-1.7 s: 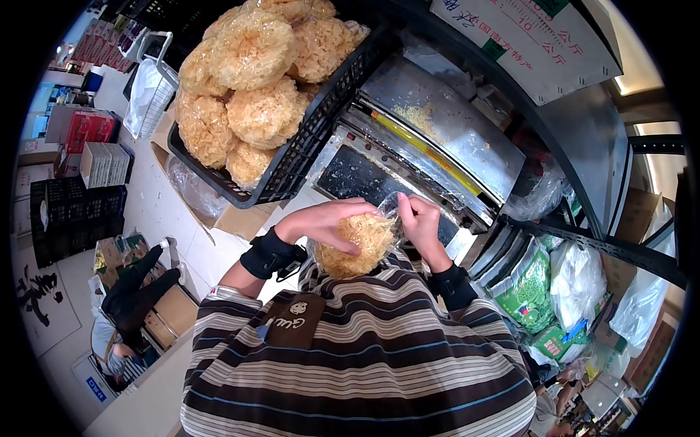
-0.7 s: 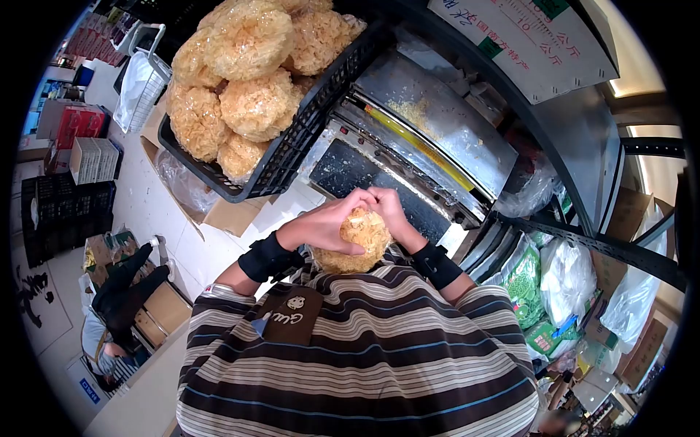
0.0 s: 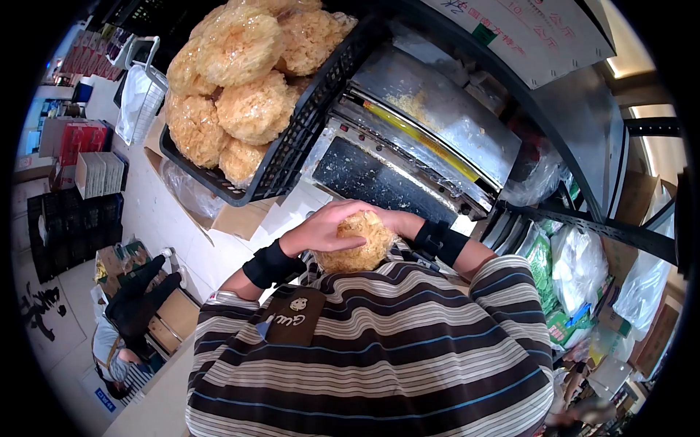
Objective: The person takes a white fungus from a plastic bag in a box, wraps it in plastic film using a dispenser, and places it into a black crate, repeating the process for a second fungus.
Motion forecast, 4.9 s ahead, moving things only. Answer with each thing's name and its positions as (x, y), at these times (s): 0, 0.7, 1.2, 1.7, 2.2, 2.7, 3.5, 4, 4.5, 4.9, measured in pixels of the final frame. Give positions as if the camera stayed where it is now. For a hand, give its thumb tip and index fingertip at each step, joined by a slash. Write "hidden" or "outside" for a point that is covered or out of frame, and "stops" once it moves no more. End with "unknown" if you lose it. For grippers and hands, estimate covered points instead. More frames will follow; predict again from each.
pale yellow white fungus: (353, 240) (341, 168) (360, 188) (371, 172) (382, 170) (380, 179) (382, 172) (373, 184) (356, 226) (347, 230)
clear plastic film sheet: (357, 236) (342, 170) (362, 191) (371, 174) (382, 172) (381, 181) (383, 174) (376, 186) (377, 222) (378, 220)
left hand: (369, 242)/(381, 213) (336, 173)/(321, 136) (345, 185)/(334, 148) (337, 171)/(332, 142) (340, 185)/(335, 168) (342, 188)/(343, 187) (336, 186)/(346, 183) (345, 186)/(330, 148) (351, 242)/(365, 170) (337, 246)/(358, 184)
right hand: (355, 226)/(337, 219) (394, 159)/(371, 148) (386, 196)/(380, 143) (425, 154)/(392, 147) (434, 149)/(398, 146) (430, 150)/(396, 148) (422, 149)/(378, 142) (408, 164)/(387, 137) (394, 198)/(388, 173) (405, 203)/(406, 206)

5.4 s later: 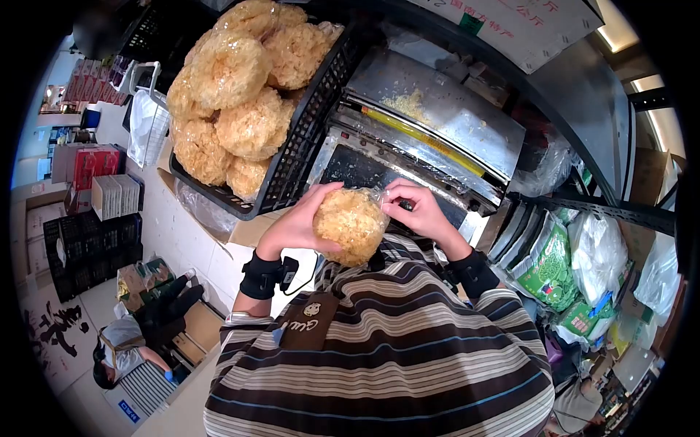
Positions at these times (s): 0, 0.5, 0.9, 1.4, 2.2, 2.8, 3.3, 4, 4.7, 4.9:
pale yellow white fungus: (350, 226) (350, 239) (355, 245) (361, 248) (362, 248) stops
clear plastic film sheet: (374, 208) (379, 223) (393, 230) (401, 235) (403, 225) (403, 223) (404, 224) (396, 219) (402, 210) (399, 212)
left hand: (344, 247)/(347, 182) (344, 248)/(351, 201) (358, 253)/(377, 206) (366, 258)/(386, 211) (373, 262)/(388, 215) (367, 259)/(386, 210) (368, 258)/(381, 201) (370, 256)/(383, 198) (369, 253)/(387, 205) (367, 252)/(387, 205)
right hand: (389, 205)/(387, 201) (399, 210)/(399, 213) (416, 218)/(417, 222) (418, 211)/(412, 207) (416, 201)/(416, 207) (422, 189)/(419, 195) (425, 195)/(422, 201) (391, 187)/(389, 192) (410, 172)/(406, 172) (414, 202)/(408, 194)

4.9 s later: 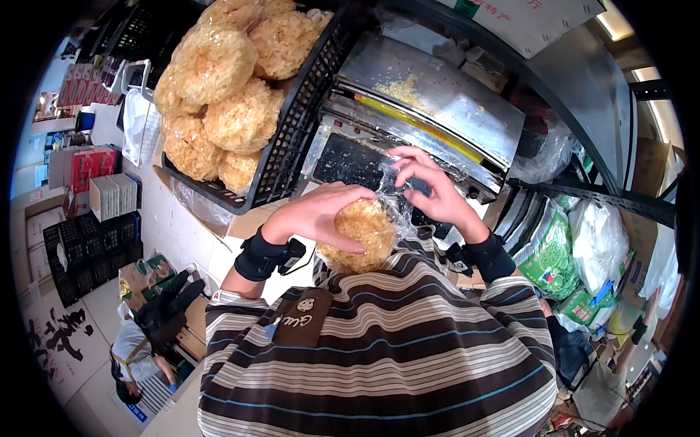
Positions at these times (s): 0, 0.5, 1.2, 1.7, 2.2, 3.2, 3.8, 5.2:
clear plastic film sheet: (394, 202) (398, 205) (397, 202) (392, 204) (391, 208) (370, 192) (372, 196) (367, 237)
left hand: (361, 245)/(381, 195) (365, 248)/(384, 193) (364, 251)/(390, 185) (363, 251)/(382, 172) (366, 249)/(384, 189) (357, 246)/(370, 189) (352, 254)/(373, 197) (366, 262)/(375, 179)
right hand: (410, 192)/(403, 183) (420, 177)/(425, 176) (418, 176)/(414, 173) (408, 187)/(403, 185) (387, 188)/(380, 188) (383, 178)/(383, 188) (383, 164)/(393, 170) (358, 208)/(344, 215)

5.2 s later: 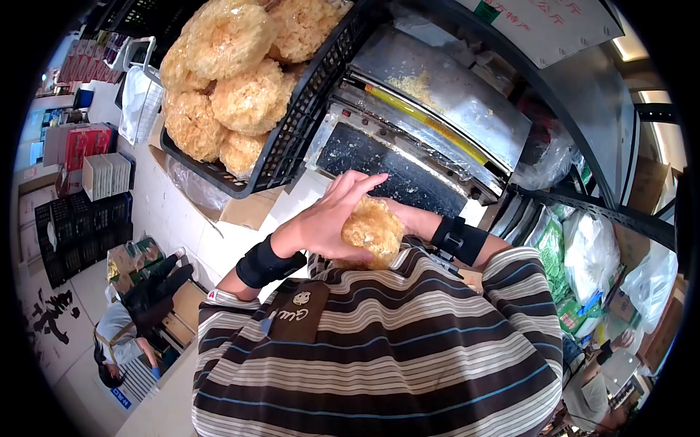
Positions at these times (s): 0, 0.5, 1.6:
pale yellow white fungus: (370, 232) (355, 226) (366, 154)
clear plastic film sheet: (372, 229) (357, 224) (365, 157)
left hand: (372, 254)/(387, 171) (344, 252)/(377, 179) (357, 134)/(357, 113)
right hand: (363, 199)/(348, 205) (347, 202)/(334, 216) (416, 121)/(371, 120)

